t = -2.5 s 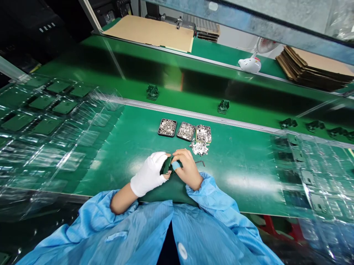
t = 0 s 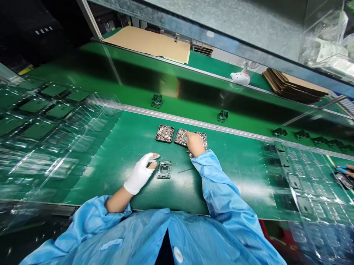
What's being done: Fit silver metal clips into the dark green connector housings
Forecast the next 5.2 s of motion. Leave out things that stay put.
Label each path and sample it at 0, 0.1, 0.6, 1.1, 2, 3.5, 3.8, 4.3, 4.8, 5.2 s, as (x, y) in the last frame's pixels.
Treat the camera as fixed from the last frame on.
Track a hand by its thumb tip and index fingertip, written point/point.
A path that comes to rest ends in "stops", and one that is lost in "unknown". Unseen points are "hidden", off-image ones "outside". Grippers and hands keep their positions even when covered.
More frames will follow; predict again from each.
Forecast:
dark green connector housing: (164, 170) (164, 170) (164, 170) (164, 170) (164, 170) (166, 172) (164, 176) (163, 181) (162, 182) (166, 172)
left hand: (157, 161)/(157, 156) (157, 161)/(157, 156) (158, 161)/(158, 156) (169, 162)/(171, 161) (170, 164)/(167, 170) (169, 177)/(169, 162) (163, 171)/(163, 172) (160, 173)/(165, 173) (160, 172)/(165, 169) (163, 168)/(168, 160)
right hand: (189, 139)/(184, 137) (190, 139)/(184, 136) (191, 139)/(186, 137) (173, 160)/(174, 161) (171, 167)/(171, 167) (175, 168)/(170, 167) (170, 173)/(165, 172) (169, 175)/(164, 175) (169, 176)/(164, 175) (173, 171)/(169, 171)

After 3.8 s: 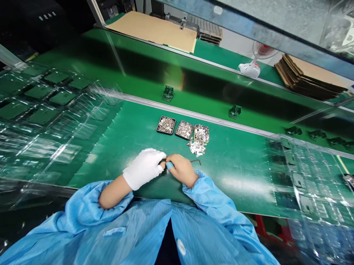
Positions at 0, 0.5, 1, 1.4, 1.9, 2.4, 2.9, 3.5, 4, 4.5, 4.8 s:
dark green connector housing: (164, 166) (162, 171) (162, 172) (165, 163) (166, 159) (167, 161) (167, 160) (167, 160) (167, 160) (165, 157) (168, 158)
black L-shaped hex key: (194, 160) (194, 160) (194, 160) (194, 160) (182, 163) (177, 157) (176, 158) (177, 157) (178, 158) (193, 159) (193, 159)
left hand: (163, 161)/(162, 163) (160, 163)/(164, 164) (160, 163)/(165, 160) (162, 159)/(168, 152) (163, 165)/(165, 153) (164, 167)/(165, 153) (164, 168)/(165, 153) (164, 167)/(165, 154) (164, 167)/(165, 154) (164, 165)/(160, 151) (168, 168)/(167, 148)
right hand: (169, 164)/(165, 163) (169, 166)/(164, 166) (169, 167)/(164, 165) (173, 163)/(169, 162) (191, 163)/(184, 163) (182, 164)/(176, 163) (181, 165)/(177, 165) (182, 167)/(176, 166) (183, 167)/(176, 166) (175, 160)/(174, 159) (172, 169)/(169, 166)

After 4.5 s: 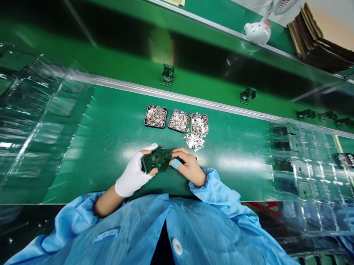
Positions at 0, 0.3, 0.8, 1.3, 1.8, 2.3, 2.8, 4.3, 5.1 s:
dark green connector housing: (157, 160) (162, 160) (164, 162) (164, 162) (161, 163) (164, 162) (162, 162) (154, 140) (93, 49)
left hand: (157, 168)/(152, 152) (163, 169)/(159, 147) (162, 172)/(158, 147) (149, 164)/(151, 158) (157, 165)/(153, 170) (161, 156)/(166, 148) (161, 156)/(166, 148) (153, 149)/(147, 136) (96, 48)/(85, 46)
right hand: (171, 161)/(169, 158) (168, 172)/(164, 168) (205, 150)/(198, 148) (198, 149)/(193, 148) (165, 163)/(160, 163) (167, 155)/(164, 156) (167, 158)/(163, 158) (170, 160)/(173, 143) (169, 169)/(163, 153)

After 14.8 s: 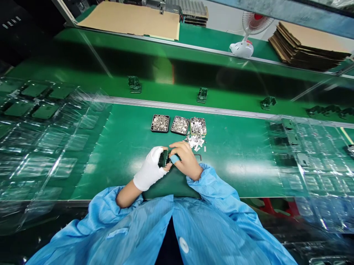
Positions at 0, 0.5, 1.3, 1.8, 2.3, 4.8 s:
dark green connector housing: (165, 159) (165, 159) (166, 158) (169, 156) (170, 154) hidden
left hand: (171, 162)/(167, 150) (171, 163)/(168, 151) (169, 153)/(171, 148) stops

